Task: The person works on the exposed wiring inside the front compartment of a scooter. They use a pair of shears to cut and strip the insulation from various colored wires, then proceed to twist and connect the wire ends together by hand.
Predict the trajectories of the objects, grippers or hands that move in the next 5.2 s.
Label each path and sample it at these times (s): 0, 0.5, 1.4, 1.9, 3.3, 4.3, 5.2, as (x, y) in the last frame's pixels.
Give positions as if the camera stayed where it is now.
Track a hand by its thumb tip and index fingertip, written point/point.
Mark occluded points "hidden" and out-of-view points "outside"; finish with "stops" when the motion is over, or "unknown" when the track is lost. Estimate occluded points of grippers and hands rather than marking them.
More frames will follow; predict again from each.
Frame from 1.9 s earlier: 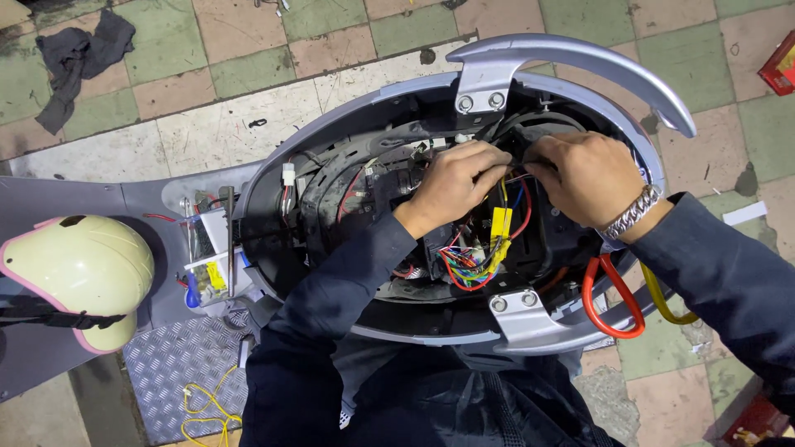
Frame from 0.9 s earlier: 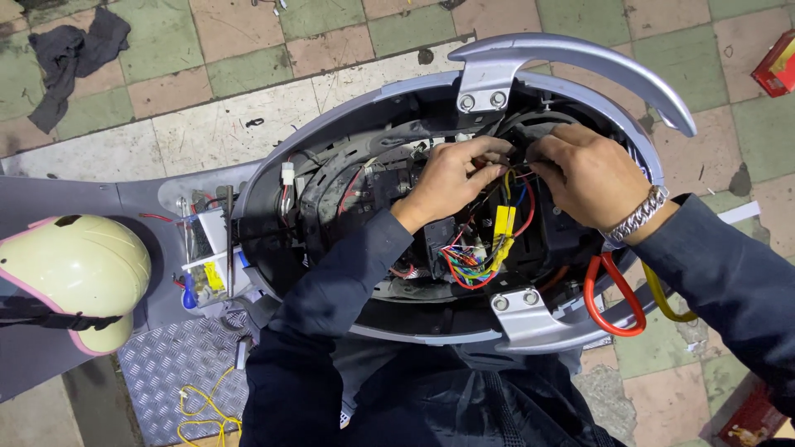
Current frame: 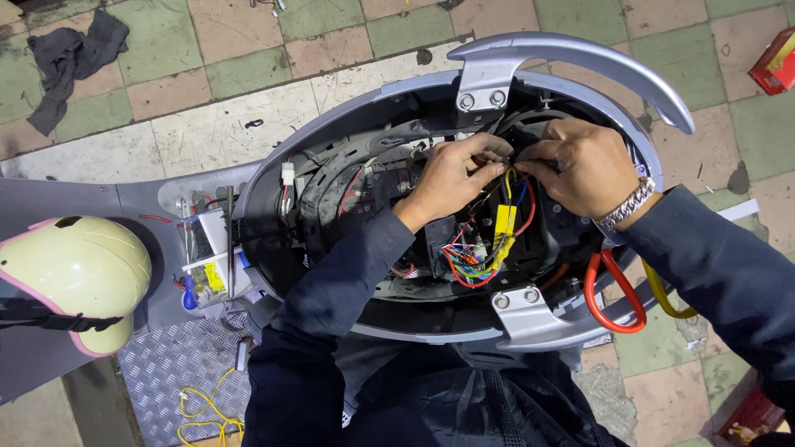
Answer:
shears with red and yellow handles: (625, 264) (625, 264) (625, 264) (625, 264) (625, 264) (625, 264) (640, 257)
bundle of colored wires with connectors: (513, 181) (513, 183) (511, 183) (516, 183) (519, 181) (522, 181) (528, 197)
left hand: (504, 166)/(512, 150) (503, 166)/(509, 154) (499, 168)/(507, 157) (520, 170)/(514, 165) (520, 168)/(522, 158) (532, 171)/(535, 156) (536, 179)/(526, 169)
right hand: (525, 165)/(530, 158) (526, 161)/(528, 154) (529, 161)/(527, 152) (527, 139)/(535, 153) (534, 142)/(534, 126) (536, 139)/(539, 127) (627, 304)/(666, 237)

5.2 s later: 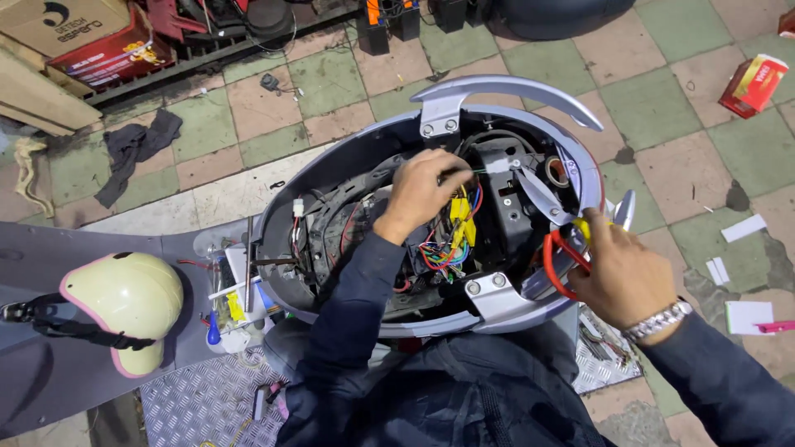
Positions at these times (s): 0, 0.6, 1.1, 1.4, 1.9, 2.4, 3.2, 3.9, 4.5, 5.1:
shears with red and yellow handles: (565, 226) (552, 187) (519, 184) (520, 184) (521, 183) (519, 182) (519, 188) (521, 192) (552, 200) (525, 226)
bundle of colored wires with connectors: (470, 189) (466, 182) (462, 184) (461, 184) (463, 184) (463, 185) (462, 185) (465, 185) (460, 184) (450, 194)
left hand: (470, 172)/(466, 169) (471, 163)/(467, 148) (467, 164)/(465, 156) (469, 163)/(467, 164) (470, 166)/(468, 163) (464, 166)/(466, 166) (462, 164)/(464, 158) (465, 163)/(468, 161) (451, 155)/(451, 151) (455, 183)/(459, 173)
right hand: (572, 274)/(590, 212) (522, 231)/(550, 168) (503, 208)/(519, 168) (505, 206)/(521, 172) (516, 208)/(521, 167) (503, 200)/(518, 169) (502, 205)/(517, 177) (498, 201)/(511, 202) (536, 198)/(544, 222) (545, 198)/(481, 247)

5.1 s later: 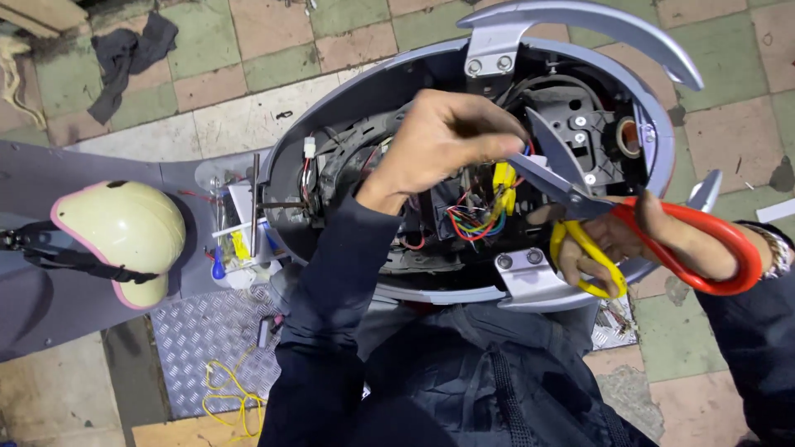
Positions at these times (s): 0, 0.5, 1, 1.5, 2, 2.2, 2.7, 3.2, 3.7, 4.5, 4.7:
shears with red and yellow handles: (602, 214) (569, 103) (617, 99) (516, 97) (486, 98) (490, 88) (497, 73) (504, 68) (528, 44) (539, 138) (537, 137)
bundle of colored wires with connectors: (509, 161) (485, 153) (481, 146) (473, 142) (470, 135) (476, 135) stops
left hand: (519, 148)/(524, 135) (464, 142)/(462, 136) (449, 118)/(448, 120) (451, 113)/(450, 107) (462, 110)/(461, 108) (470, 129)/(461, 109) (468, 137)/(467, 112) (467, 133)/(466, 116) (459, 126)/(465, 119) (462, 120)/(468, 112) (461, 125)/(466, 111)
right hand: (646, 185)/(533, 228) (604, 82)/(516, 140) (618, 99)/(568, 98) (494, 134)/(495, 87) (462, 135)/(464, 88) (470, 121)/(477, 80) (466, 116)/(481, 71) (473, 113)/(483, 74) (493, 73)/(518, 50) (516, 156)/(538, 134) (512, 153)/(537, 123)

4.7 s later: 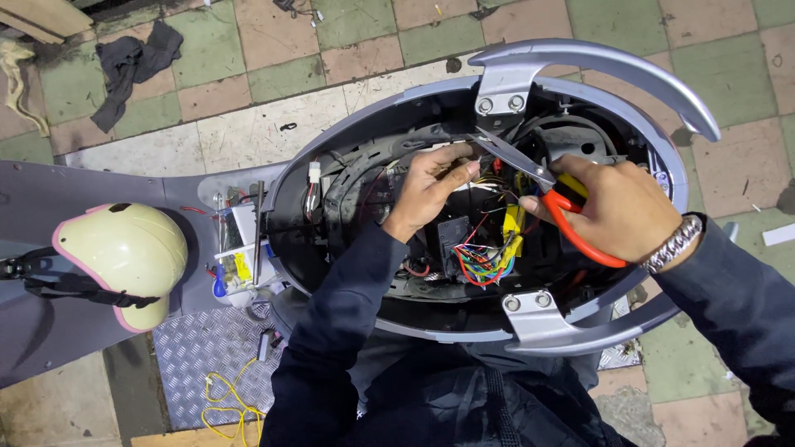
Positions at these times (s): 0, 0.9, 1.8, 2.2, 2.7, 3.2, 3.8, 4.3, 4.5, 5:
shears with red and yellow handles: (553, 189) (555, 189) (612, 116) (610, 116) (608, 116) (607, 115) (596, 115) (588, 136) (530, 243) (589, 198)
bundle of colored wires with connectors: (488, 184) (491, 184) (488, 177) (486, 176) (489, 186) (493, 186) (500, 168) (504, 163) (502, 156) (502, 148)
left hand: (474, 168)/(480, 153) (475, 168)/(480, 154) (461, 157)/(460, 153) (463, 152)/(463, 144) (467, 193)/(463, 180) (464, 178)/(473, 174) (489, 162)/(491, 136) (500, 159)/(499, 154) (498, 153)/(495, 155) (493, 138)/(497, 143)
right hand: (528, 205)/(553, 172) (530, 200)/(559, 169) (585, 108)/(585, 99) (582, 114)/(585, 105) (583, 114)/(586, 104) (581, 112)/(584, 102) (569, 120)/(574, 110) (551, 149)/(569, 130) (499, 266)/(495, 226) (583, 211)/(595, 182)

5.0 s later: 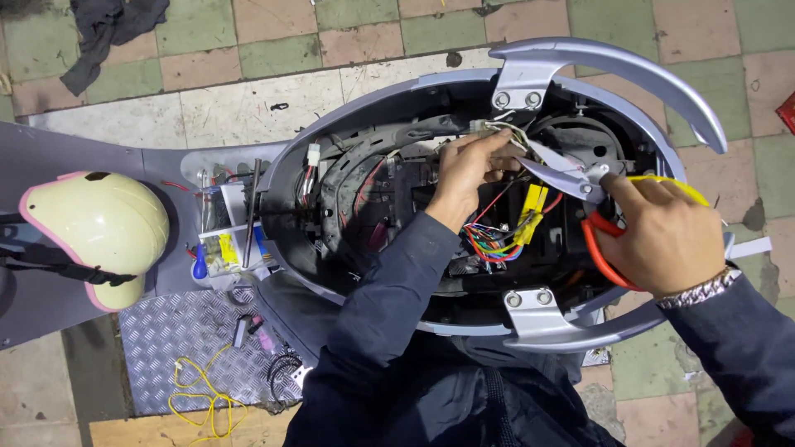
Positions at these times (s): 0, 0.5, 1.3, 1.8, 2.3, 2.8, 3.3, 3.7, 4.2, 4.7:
shears with red and yellow handles: (602, 199) (589, 199) (580, 196) (581, 194) (579, 198) stops
right hand: (595, 211)/(609, 183) (587, 209)/(609, 197) (580, 207)/(596, 187) (574, 205)/(601, 190) (578, 211)/(600, 196) (574, 213)/(593, 198) (576, 212)/(595, 199) (568, 212)/(593, 195) (572, 211)/(595, 197) (567, 216)/(596, 197)

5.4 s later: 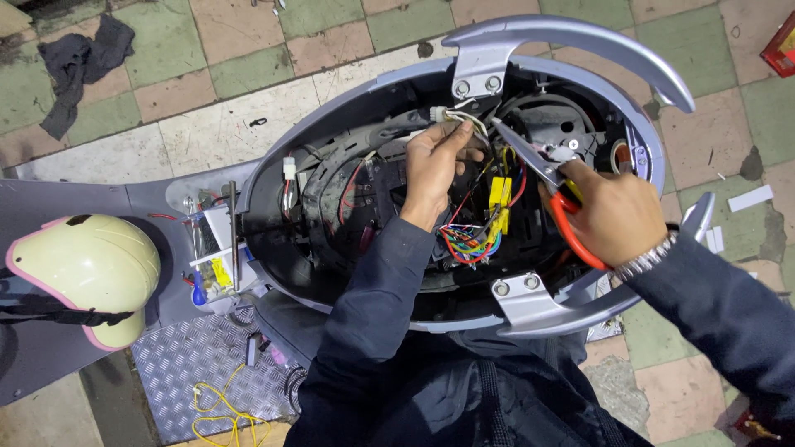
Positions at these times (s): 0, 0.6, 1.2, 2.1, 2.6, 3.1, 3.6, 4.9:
shears with red and yellow handles: (559, 186) (632, 166) (639, 170) stops
bundle of colored wires with connectors: (486, 138) (486, 145) (486, 152) (488, 143) (487, 141) (484, 142) (479, 147) (478, 160)
left hand: (471, 125)/(470, 128) (484, 150)/(473, 131) (479, 152)/(479, 132) (478, 153)/(469, 139) (470, 143)/(474, 137) (483, 152)/(478, 143) (459, 170)/(465, 160) (471, 175)/(464, 172)
right hand: (556, 199)/(568, 176) (613, 184)/(659, 188) (506, 191)/(509, 168) (483, 163)/(486, 152) (489, 161)/(494, 149) (490, 160)/(499, 154) (486, 169)/(486, 162) (475, 183)/(481, 171)

